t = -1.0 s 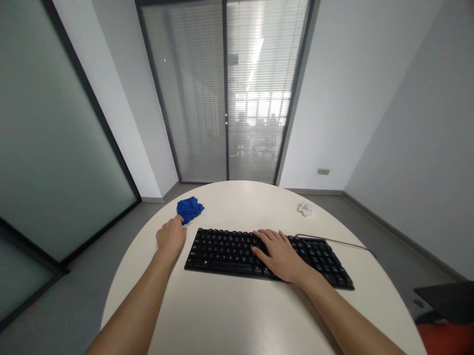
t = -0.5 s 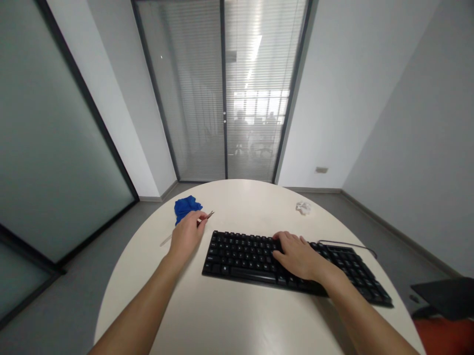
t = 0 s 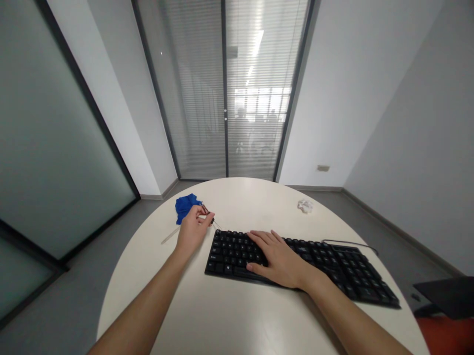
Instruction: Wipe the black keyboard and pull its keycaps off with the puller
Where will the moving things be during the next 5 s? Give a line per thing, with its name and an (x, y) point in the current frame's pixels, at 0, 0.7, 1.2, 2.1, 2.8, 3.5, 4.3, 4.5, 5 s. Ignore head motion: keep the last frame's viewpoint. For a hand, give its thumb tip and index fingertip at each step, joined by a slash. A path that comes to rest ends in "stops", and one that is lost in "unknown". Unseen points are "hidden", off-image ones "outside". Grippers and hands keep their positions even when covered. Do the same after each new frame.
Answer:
black keyboard: (293, 264) (309, 274) stops
keycap puller with black handle: (210, 219) (221, 226) (223, 229) (217, 223) (234, 232) (239, 237) (239, 255) (238, 256) (236, 244)
black keycap: hidden hidden hidden hidden hidden (251, 235) (246, 240) (244, 239) (214, 220)
left hand: (214, 213)/(206, 215) (224, 222)/(221, 222) (228, 228)/(226, 227) (225, 227)/(223, 226) (245, 238)/(244, 237) (249, 240)/(249, 236) (248, 242)/(247, 241) (246, 239)/(243, 239) (213, 221)/(214, 221)
right hand: (249, 267)/(247, 235) (253, 264)/(253, 242) (253, 260)/(253, 244) (250, 258)/(246, 241) (246, 249)/(244, 239) (249, 240)/(247, 235) (247, 247)/(246, 249) (247, 250)/(245, 252) (247, 247)/(245, 247)

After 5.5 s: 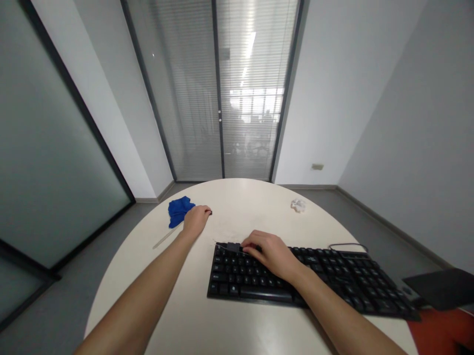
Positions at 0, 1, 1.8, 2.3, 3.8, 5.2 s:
keycap puller with black handle: (233, 248) (234, 247) (234, 246) (234, 247) (245, 228) (223, 225)
blue cloth: (180, 210) (174, 206) (170, 211) stops
black keycap: (210, 212) (210, 208) (205, 209) (204, 211) stops
left hand: (210, 212)/(211, 213) (185, 212)/(186, 207) (206, 210)/(207, 209) (201, 211)/(203, 206) (203, 209)/(203, 207) (226, 230)/(227, 233)
right hand: (245, 249)/(242, 250) (246, 248)/(242, 250) (245, 247)/(242, 250) (245, 247)/(242, 249) (250, 235)/(247, 238) (244, 244)/(238, 237)

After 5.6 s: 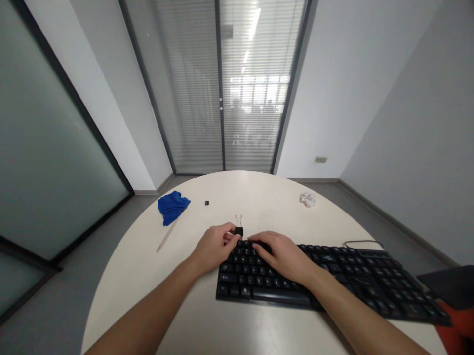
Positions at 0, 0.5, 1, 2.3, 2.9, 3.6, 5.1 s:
keycap puller with black handle: (238, 231) (235, 228) (231, 223) (240, 243) (244, 251) (248, 262) (211, 228)
black keycap: hidden hidden hidden (253, 234) (255, 236) (259, 231) (216, 203)
left hand: (241, 236)/(238, 241) (239, 233)/(234, 238) (238, 228)/(232, 234) (252, 246)/(251, 244) (246, 249)/(255, 248) (242, 257)/(254, 258) (212, 233)/(214, 235)
right hand: (255, 245)/(246, 241) (255, 245)/(246, 242) (255, 245)/(246, 242) (256, 240)/(251, 233) (256, 238)/(252, 236) (259, 234)/(256, 230) (217, 202)/(215, 201)

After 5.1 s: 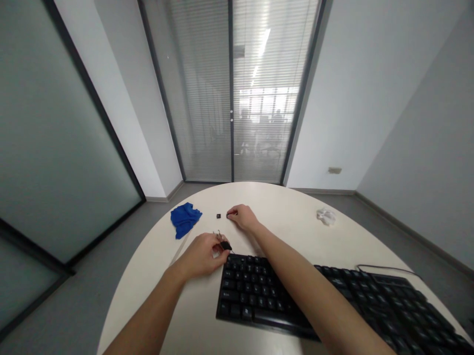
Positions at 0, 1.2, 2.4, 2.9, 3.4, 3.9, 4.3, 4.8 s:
keycap puller with black handle: (225, 246) (225, 245) (242, 243) (256, 243) (254, 249) (257, 241) (261, 238) (262, 235)
left hand: (226, 252)/(229, 253) (227, 251)/(227, 253) (241, 250)/(244, 250) (245, 261)/(250, 256) (247, 259)/(252, 258) (250, 261)/(254, 255) stops
right hand: (229, 216)/(227, 215) (223, 216)/(222, 214) (240, 243)/(238, 242) (254, 238)/(251, 240) (251, 250)/(248, 251) (254, 246)/(257, 248) (257, 241)/(256, 239) (258, 239)/(257, 236)

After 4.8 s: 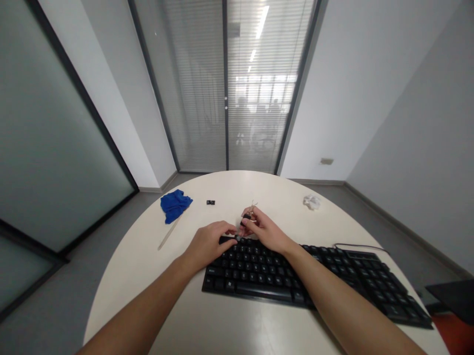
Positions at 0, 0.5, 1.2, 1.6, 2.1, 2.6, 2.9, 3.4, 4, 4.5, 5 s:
black keycap: hidden (237, 236) (222, 213) (220, 203) (222, 202) (219, 202) stops
left hand: (235, 241)/(237, 234) (236, 239)/(241, 234) (222, 215)/(224, 213) (219, 206)/(221, 204) (221, 203)/(224, 202) (218, 204)/(221, 203) (219, 204)/(222, 202) (219, 204)/(221, 200) (235, 237)/(240, 234) (238, 245)/(239, 240) (243, 245)/(244, 241)
right hand: (243, 220)/(243, 218) (244, 216)/(244, 213) (246, 215)/(247, 212) (245, 215)/(246, 213) (245, 215)/(245, 213) (246, 215)/(246, 214) (246, 215)/(246, 214) (247, 214)/(247, 213) (243, 225)/(242, 222) (242, 230)/(240, 227) (245, 221)/(246, 220)

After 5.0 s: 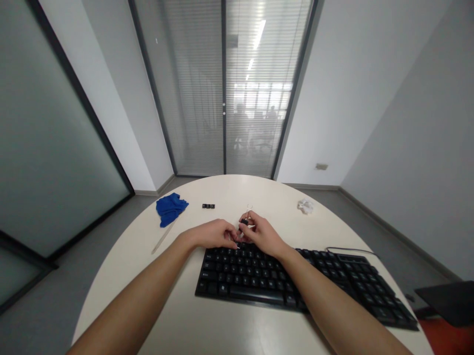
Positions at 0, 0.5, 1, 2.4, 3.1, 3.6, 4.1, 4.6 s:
keycap puller with black handle: (244, 223) (241, 227) (246, 223) (257, 211) stops
black keycap: hidden hidden (240, 244) (246, 227) (218, 207) stops
left hand: (237, 249)/(239, 244) (235, 249)/(235, 246) (238, 247)/(238, 244) (243, 228)/(247, 225) (219, 209)/(221, 207) stops
right hand: (240, 225)/(241, 224) (237, 234)/(237, 235) (239, 225)/(240, 227) (250, 212)/(250, 210) (247, 214)/(247, 212) stops

